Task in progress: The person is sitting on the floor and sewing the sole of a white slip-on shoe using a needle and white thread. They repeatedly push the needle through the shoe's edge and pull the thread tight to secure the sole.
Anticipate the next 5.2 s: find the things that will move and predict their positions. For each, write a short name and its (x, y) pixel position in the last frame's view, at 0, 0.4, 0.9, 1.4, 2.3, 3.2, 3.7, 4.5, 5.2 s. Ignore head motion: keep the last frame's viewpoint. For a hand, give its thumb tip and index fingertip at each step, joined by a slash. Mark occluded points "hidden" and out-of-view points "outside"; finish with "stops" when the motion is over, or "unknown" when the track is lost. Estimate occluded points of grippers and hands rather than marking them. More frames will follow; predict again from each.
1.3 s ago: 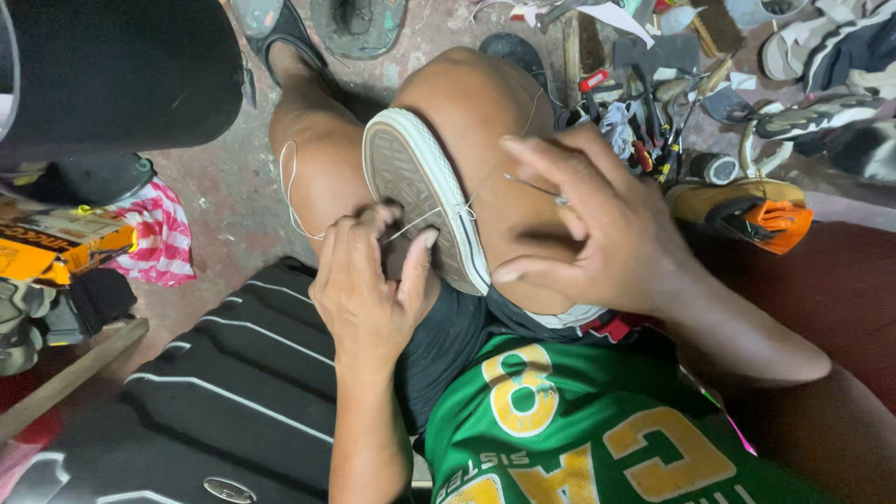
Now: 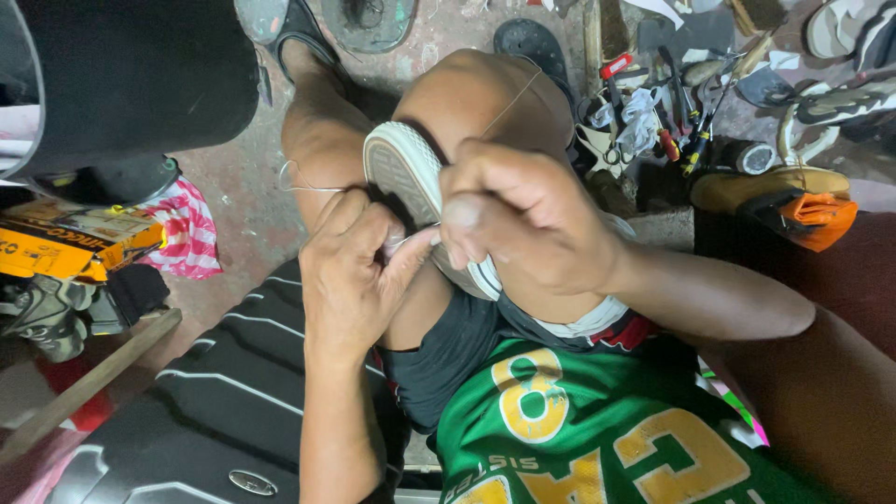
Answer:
white slip-on shoe: (420, 196) (430, 209) (430, 200) (440, 199) (436, 202) (432, 208) (441, 207) (411, 212) (424, 200)
sewing awl with wooden handle: hidden (443, 225) (459, 215) (472, 206) hidden (495, 182) (536, 186) (461, 222) hidden
white thread: (403, 241) (392, 237) (480, 170) (488, 163) (485, 158) (413, 223) (424, 246) (428, 242) (441, 230)
left hand: (440, 234)/(390, 238) (403, 238)/(377, 244) (447, 238)/(373, 134) (456, 238)/(393, 130) (453, 226)/(396, 129) (457, 226)/(384, 129) (389, 278)/(389, 270) (413, 240)/(407, 224) (417, 225)/(403, 210)
right hand: (457, 209)/(474, 231) (458, 187)/(475, 213) (515, 218)/(488, 189) (516, 218)/(474, 195) (513, 221)/(472, 195) (472, 200)/(478, 191) (501, 198)/(510, 192) (470, 231)/(462, 220) (479, 218)/(523, 198)

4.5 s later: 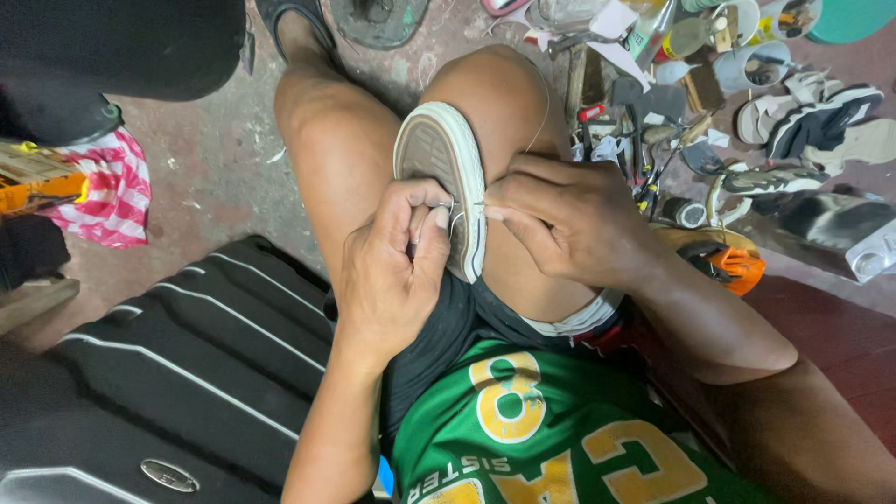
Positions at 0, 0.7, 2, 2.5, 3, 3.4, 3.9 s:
white slip-on shoe: (442, 185) (453, 177) (472, 166) (470, 157) (469, 158) (481, 158) (446, 185)
sewing awl with wooden handle: (490, 204) hidden (512, 187) (545, 209) (540, 210) (536, 211) (531, 212)
white thread: (454, 218) (465, 211) (466, 193) (486, 213) (531, 172) (512, 227) (459, 206)
left hand: (438, 214)/(436, 196) (441, 201)/(431, 183) (436, 190)/(420, 133) (521, 231)/(486, 132) (524, 238)/(470, 129) (524, 240)/(446, 127) (446, 222)/(428, 208)
right hand: (496, 215)/(492, 202) (502, 207)/(548, 194) (508, 206)/(510, 167) (503, 222)/(507, 211) unknown

